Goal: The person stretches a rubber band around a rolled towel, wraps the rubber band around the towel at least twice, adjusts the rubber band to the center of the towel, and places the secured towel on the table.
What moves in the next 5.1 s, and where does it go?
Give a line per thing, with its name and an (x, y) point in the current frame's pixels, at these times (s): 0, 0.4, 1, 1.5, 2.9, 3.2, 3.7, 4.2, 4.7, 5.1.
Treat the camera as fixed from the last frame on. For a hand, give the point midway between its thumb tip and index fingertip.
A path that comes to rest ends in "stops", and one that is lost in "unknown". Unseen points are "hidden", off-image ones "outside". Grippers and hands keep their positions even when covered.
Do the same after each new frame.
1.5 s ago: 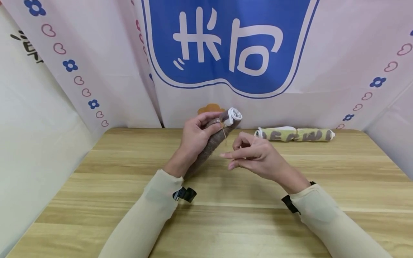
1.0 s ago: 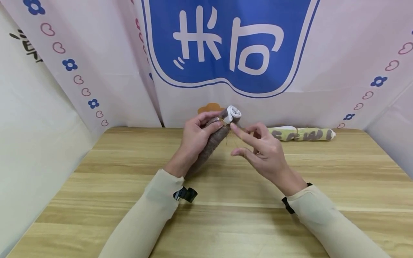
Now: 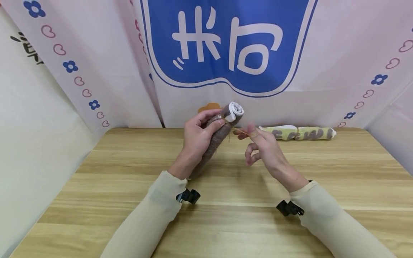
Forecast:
brown and white rolled towel: (212, 145) (213, 148) (208, 150) (200, 154) (195, 156) (195, 156) (201, 153) (218, 152) (216, 157) (215, 157)
yellow rubber band: (235, 130) (234, 131) (232, 137) (229, 143) (238, 149) (232, 150) (238, 149) (237, 141) (237, 136) (237, 133)
left hand: (217, 116) (221, 119) (221, 125) (220, 132) (233, 143) (231, 143) (228, 138) (227, 128) (223, 125) (222, 123)
right hand: (235, 127) (233, 129) (231, 132) (229, 137) (225, 149) (224, 152) (228, 145) (234, 140) stops

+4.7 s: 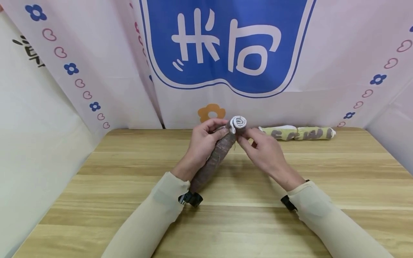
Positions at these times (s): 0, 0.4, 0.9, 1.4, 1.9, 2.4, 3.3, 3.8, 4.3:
brown and white rolled towel: (216, 158) (214, 158) (216, 158) (216, 157) (218, 156) (221, 158) (224, 161) (222, 163) (221, 163)
yellow rubber band: (236, 136) (236, 133) (236, 131) (233, 126) (234, 124) (237, 126) (240, 131) stops
left hand: (222, 126) (222, 124) (223, 122) (219, 118) (223, 118) (227, 124) (230, 128) stops
right hand: (233, 139) (235, 140) (232, 140) (232, 135) (232, 131) (236, 129) (237, 133) (240, 138) (237, 138)

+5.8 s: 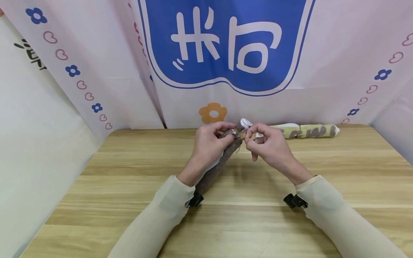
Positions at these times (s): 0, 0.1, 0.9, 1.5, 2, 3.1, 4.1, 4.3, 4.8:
brown and white rolled towel: (221, 161) (221, 161) (220, 159) (224, 161) (226, 168) (233, 177) (241, 177) (245, 173) (245, 173)
yellow rubber band: (241, 134) (241, 134) (233, 128) (245, 126) (241, 133) (229, 140) (233, 139) (230, 143) (235, 139)
left hand: (228, 131) (228, 131) (224, 124) (230, 127) (228, 125) (218, 125) (222, 129) stops
right hand: (241, 141) (241, 141) (227, 139) (240, 131) (235, 138) (229, 143) (229, 145) (230, 146) (226, 146)

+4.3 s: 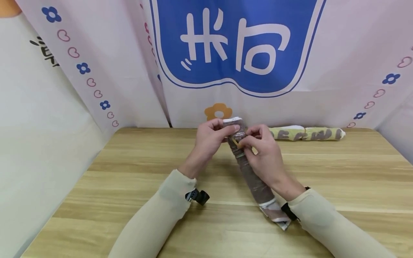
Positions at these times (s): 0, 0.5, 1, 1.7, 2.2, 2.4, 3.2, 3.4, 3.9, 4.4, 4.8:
yellow rubber band: (236, 143) (241, 138) (242, 134) (243, 138) (237, 140) (240, 138) (247, 135) (244, 137) (237, 142) (245, 137) (249, 136)

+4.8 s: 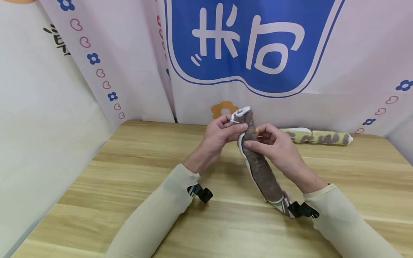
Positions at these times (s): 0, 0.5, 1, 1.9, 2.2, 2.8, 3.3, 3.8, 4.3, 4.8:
brown and white rolled towel: (258, 165) (258, 167) (258, 169) (262, 166) (263, 159) (259, 162) (257, 147) (259, 149) (259, 162) (259, 160)
yellow rubber band: (256, 135) (250, 136) (248, 136) (253, 133) (258, 127) (249, 138) (250, 135) (256, 129) (256, 133) (247, 138)
left hand: (237, 124) (236, 125) (236, 124) (239, 120) (241, 115) (243, 123) (241, 121) (242, 115) (244, 120) (242, 119)

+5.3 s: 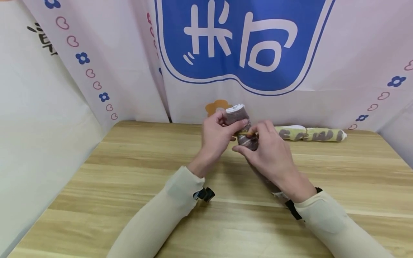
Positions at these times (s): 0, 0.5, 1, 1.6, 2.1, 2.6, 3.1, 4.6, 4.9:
yellow rubber band: (247, 134) (253, 127) (248, 132) (241, 134) (250, 128) (244, 138) (246, 136) (243, 136) (249, 128)
right hand: (238, 141) (244, 134) (242, 138) (238, 141) (243, 136) (241, 141) (237, 144) (241, 140) (245, 135)

